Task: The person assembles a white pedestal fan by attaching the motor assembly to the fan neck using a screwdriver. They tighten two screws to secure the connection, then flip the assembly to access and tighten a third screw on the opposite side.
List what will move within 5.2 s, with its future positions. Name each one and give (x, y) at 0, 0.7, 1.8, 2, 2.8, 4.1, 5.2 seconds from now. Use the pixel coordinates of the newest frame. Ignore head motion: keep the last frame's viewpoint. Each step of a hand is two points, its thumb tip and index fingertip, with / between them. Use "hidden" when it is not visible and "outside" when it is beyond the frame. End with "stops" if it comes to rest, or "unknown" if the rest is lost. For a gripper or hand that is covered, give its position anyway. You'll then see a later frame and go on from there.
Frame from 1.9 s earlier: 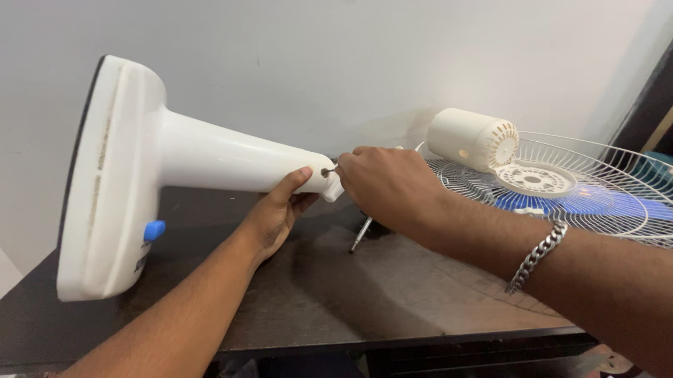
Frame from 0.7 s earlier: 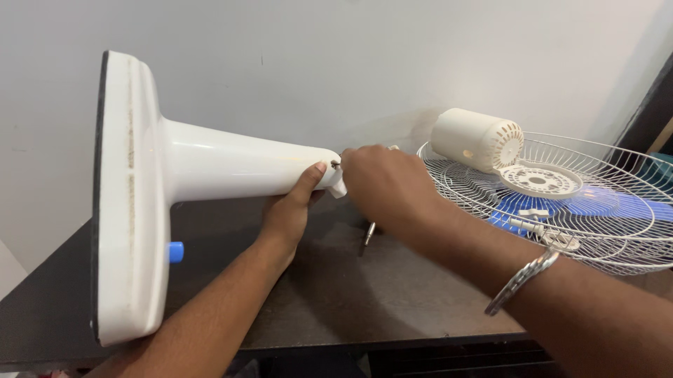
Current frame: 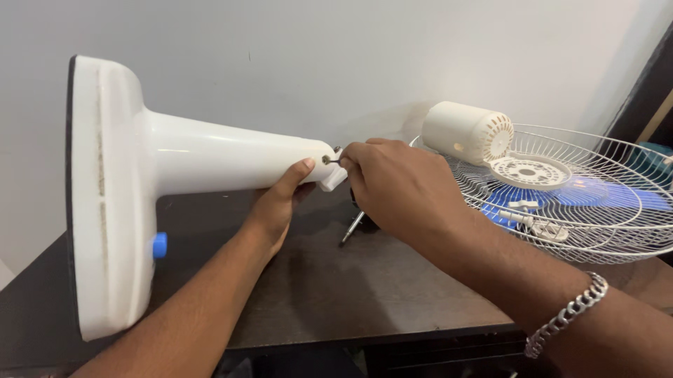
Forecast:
white fan stand with base and neck: (166, 154) (186, 110) (359, 140) (367, 143) (359, 129) stops
metal fan motor assembly: (364, 213) (345, 201) (141, 204) (156, 204) (166, 204) (165, 223) (168, 223)
small blue-handled screwdriver: (336, 161) (341, 150) (422, 84) (449, 84) (438, 63) hidden hidden
left hand: (309, 162)/(309, 153) (324, 149)/(318, 148) (272, 175)/(251, 118) (262, 177)/(234, 165) (233, 156)/(243, 156) (232, 155)/(249, 151) (242, 159)/(250, 152)
right hand: (352, 163)/(354, 169) (355, 157)/(359, 158) (376, 144)/(418, 106) (403, 130)/(437, 97) (396, 97)/(431, 76) (259, 155)/(275, 163) (267, 165)/(273, 159)

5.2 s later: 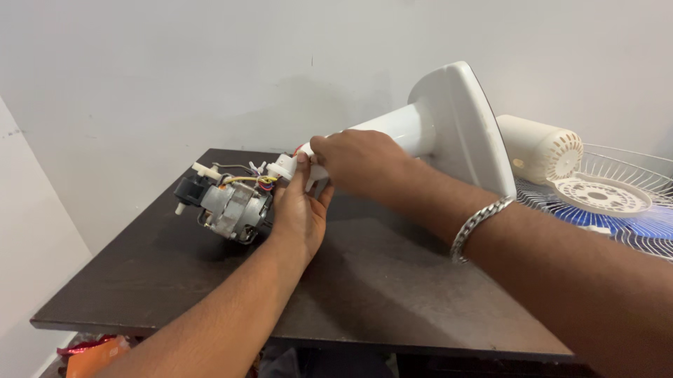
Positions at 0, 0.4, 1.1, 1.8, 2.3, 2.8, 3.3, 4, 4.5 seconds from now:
white fan stand with base and neck: (412, 129) (415, 127) (415, 128) (412, 129) (415, 123) (427, 128) (425, 131) (428, 136) (433, 144)
small blue-handled screwdriver: hidden hidden hidden hidden (343, 127) (348, 139) (342, 141) (345, 139) hidden
left hand: (300, 155)/(306, 150) (296, 154)/(311, 150) (297, 155)/(310, 149) (299, 155)/(312, 148) (307, 180)/(311, 157) (330, 185)/(311, 159) (314, 182)/(289, 165) (324, 188)/(309, 168) (326, 199)/(328, 186)
right hand: (322, 162)/(327, 158) (326, 158)/(333, 157) (328, 155)/(340, 164) (331, 159)/(333, 160) (340, 170)/(359, 138) (364, 182)/(358, 141) (359, 185)/(351, 143) (362, 190)/(359, 149) (368, 196)/(363, 160)

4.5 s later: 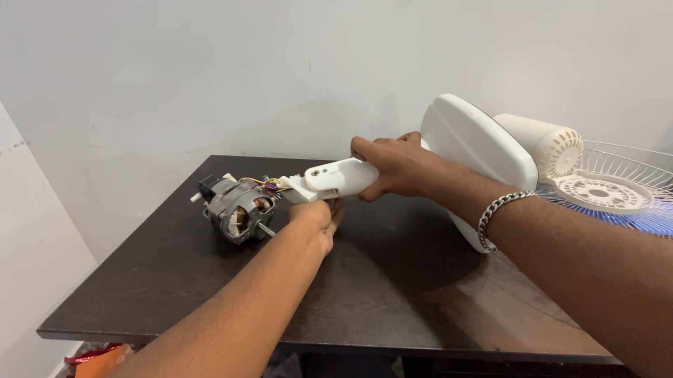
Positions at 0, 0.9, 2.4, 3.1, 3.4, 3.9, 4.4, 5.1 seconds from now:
white fan stand with base and neck: (431, 145) (420, 128) (388, 155) (382, 152) (389, 156) (418, 159) (418, 163) (409, 164)
metal fan motor assembly: (238, 209) (225, 229) (239, 213) (225, 212) (227, 212) (251, 210) (267, 217) (235, 231)
metal pivot pin: hidden hidden (480, 198) (505, 261) (513, 255) (515, 257) hidden hidden
left hand: (326, 202)/(328, 189) (323, 204)/(332, 197) (472, 205)/(464, 164) (344, 188)/(338, 152) (347, 184)/(345, 154) (372, 191)/(372, 156) (329, 199)/(313, 156) (265, 250)/(296, 190)
right hand: (368, 198)/(362, 162) (361, 193)/(347, 151) (483, 196)/(484, 197) (506, 271)/(508, 260) (522, 273)/(525, 262) (494, 273)/(518, 283) (474, 279)/(489, 281) (459, 182)/(452, 195)

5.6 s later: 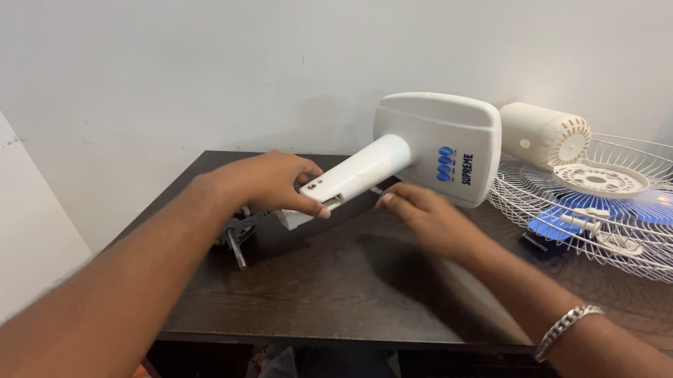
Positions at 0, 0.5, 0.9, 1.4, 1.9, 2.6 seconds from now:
white fan stand with base and neck: (391, 153) (393, 156) (393, 149) (391, 148) (402, 149) (402, 145)
small blue-handled screwdriver: (380, 192) (336, 214) (340, 202) (332, 206) (334, 206) (340, 196)
left hand: (325, 218)/(316, 179) (324, 218)/(322, 182) (323, 200)/(323, 170) (329, 196)/(320, 157) (331, 175)/(334, 167) (329, 188)/(334, 169)
right hand: (389, 198)/(379, 204) (344, 216)/(333, 233) (343, 207)/(332, 226) (342, 211)/(328, 223) (342, 211)/(333, 224) (346, 205)/(330, 215)

